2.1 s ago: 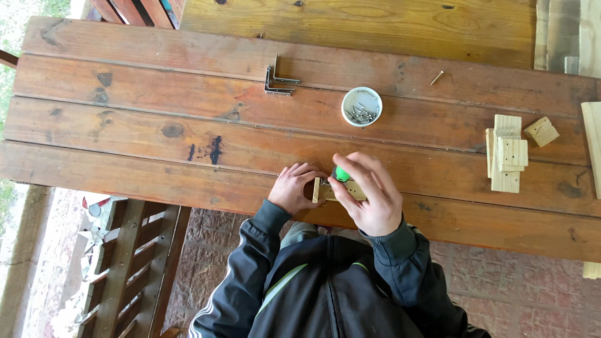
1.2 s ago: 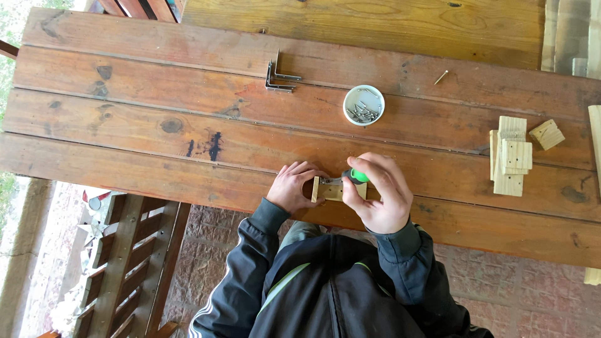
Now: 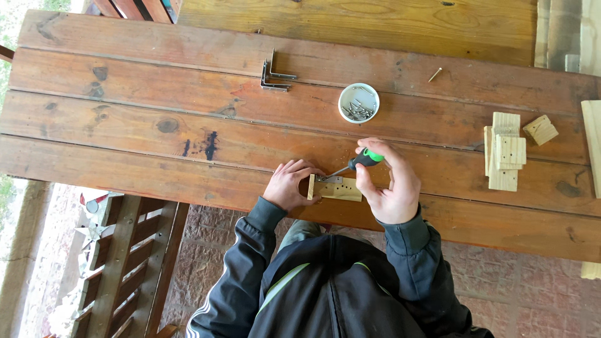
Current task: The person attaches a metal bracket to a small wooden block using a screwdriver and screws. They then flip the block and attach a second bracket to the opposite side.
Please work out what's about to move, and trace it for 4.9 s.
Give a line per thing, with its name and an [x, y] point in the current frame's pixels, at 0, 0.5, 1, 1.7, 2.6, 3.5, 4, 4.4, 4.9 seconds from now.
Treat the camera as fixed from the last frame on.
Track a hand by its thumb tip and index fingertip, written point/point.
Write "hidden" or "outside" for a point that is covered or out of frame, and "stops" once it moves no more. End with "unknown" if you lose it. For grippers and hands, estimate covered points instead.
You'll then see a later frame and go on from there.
green and black screwdriver: [355, 164] [349, 172] [347, 168] [342, 163] [383, 159] [380, 175] [365, 166] stops
small metal screw: [320, 178] [320, 178] [320, 178] [321, 179] [321, 178] [321, 178] [324, 180] [327, 180] [334, 186]
right hand: [359, 163]/[369, 144] [349, 163]/[366, 145] [356, 160]/[362, 138] [345, 152]/[352, 130] [391, 155]/[419, 139] [387, 183]/[392, 174] [326, 187]/[331, 181] [328, 186]/[331, 183] [335, 192]/[339, 188]

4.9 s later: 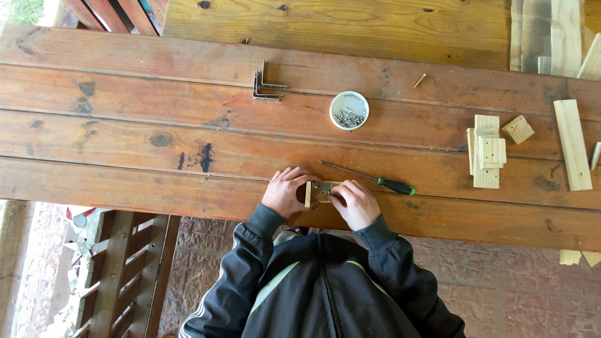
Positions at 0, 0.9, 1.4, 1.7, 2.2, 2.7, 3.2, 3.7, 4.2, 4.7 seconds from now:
rectangular wooden piece with drilled holes: [331, 194] [331, 194] [331, 194] [331, 194] [334, 193] [334, 194] [334, 193] [335, 193] [338, 191] [395, 169]
small metal screw: [328, 192] [350, 127] hidden hidden hidden hidden hidden hidden hidden hidden
right hand: [330, 197]/[333, 193] [350, 128]/[353, 127] [361, 136]/[363, 134] [353, 167]/[351, 164] [332, 206]/[334, 181] [332, 205]/[332, 183] [333, 205]/[333, 186] [332, 205]/[332, 186] [336, 203]/[337, 176] [389, 185]/[404, 166]

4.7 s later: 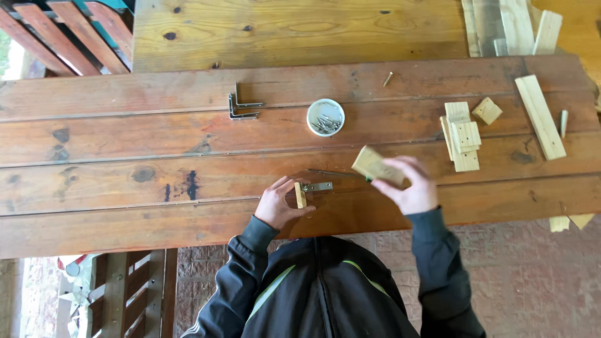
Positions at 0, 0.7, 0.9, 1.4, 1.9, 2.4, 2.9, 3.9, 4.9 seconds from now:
small wooden block with metal bracket: [301, 194] [299, 198] [297, 199] [296, 199] [298, 201] [301, 201] [306, 180] [311, 189] [320, 195]
rectangular wooden piece with drilled holes: [377, 167] [466, 132] stops
left hand: [312, 209]/[307, 184] [313, 212]/[306, 187] [311, 214]/[302, 189] [312, 218]/[306, 189] [319, 224]/[315, 190] [324, 224]/[320, 192] [311, 193]/[317, 192] [303, 189]/[309, 204] [299, 196]/[300, 187]
right hand: [376, 184]/[386, 163] [457, 136]/[476, 129] [459, 136]/[476, 130] [429, 147]/[432, 138] [336, 197]/[329, 186] [321, 201]/[320, 189] [321, 202]/[320, 195] [321, 211]/[317, 189] [319, 212]/[319, 191]

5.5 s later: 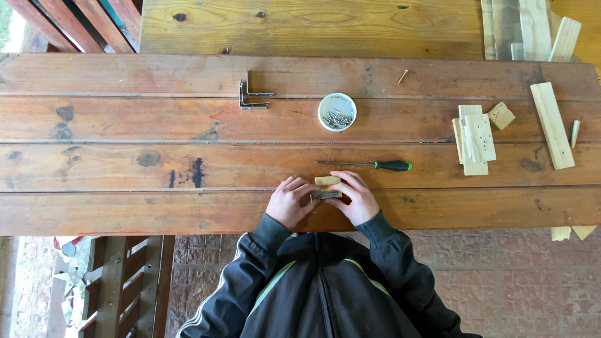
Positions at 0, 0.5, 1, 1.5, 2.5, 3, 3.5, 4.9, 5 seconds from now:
green and black screwdriver: [370, 164] [370, 164] [370, 164] [370, 164] [410, 184] [389, 187] [387, 189] [381, 188] [381, 188]
right hand: [325, 200]/[328, 191] [330, 198]/[330, 194] [327, 198]/[330, 195] [383, 175]/[383, 160] [420, 180]/[434, 175] [392, 181]/[410, 175] [388, 183]/[408, 176] [378, 188]/[390, 178] [377, 188]/[390, 178]

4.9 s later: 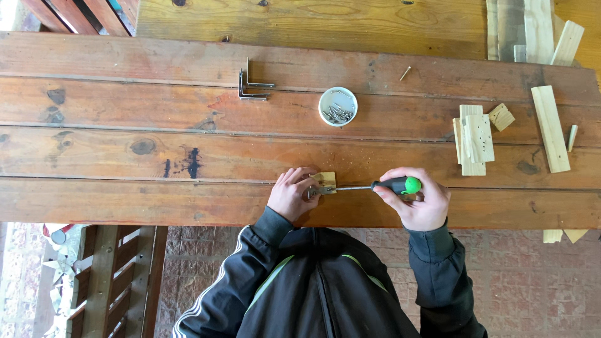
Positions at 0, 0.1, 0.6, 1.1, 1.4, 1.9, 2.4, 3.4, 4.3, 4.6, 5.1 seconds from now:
green and black screwdriver: [381, 186] [381, 186] [380, 186] [380, 186] [380, 187] [380, 187] [380, 188] [380, 190] [379, 191] [379, 192] [376, 197]
right hand: [377, 186]/[391, 176] [377, 186]/[391, 176] [377, 185]/[390, 176] [376, 186]/[389, 168] [378, 188]/[390, 162] [376, 188]/[387, 165] [375, 189]/[385, 167] [377, 188]/[386, 169] [377, 190]/[390, 168] [375, 191]/[387, 170] [372, 196]/[388, 174]

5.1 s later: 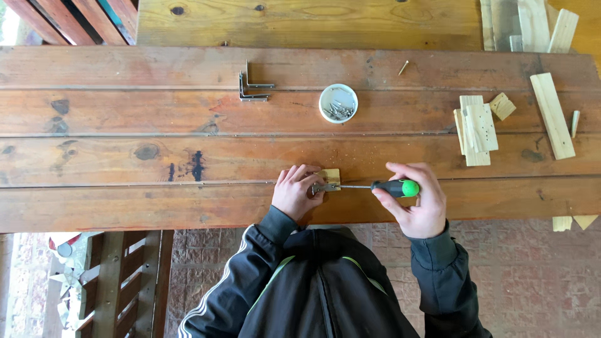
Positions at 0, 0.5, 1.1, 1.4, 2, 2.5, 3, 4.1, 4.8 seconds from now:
right hand: [378, 187]/[393, 165] [379, 189]/[407, 168] [378, 189]/[410, 173] [378, 190]/[409, 174] [382, 196]/[411, 180] [381, 197]/[408, 183] [384, 200]/[412, 183] [385, 197]/[409, 174] [386, 196]/[410, 172]

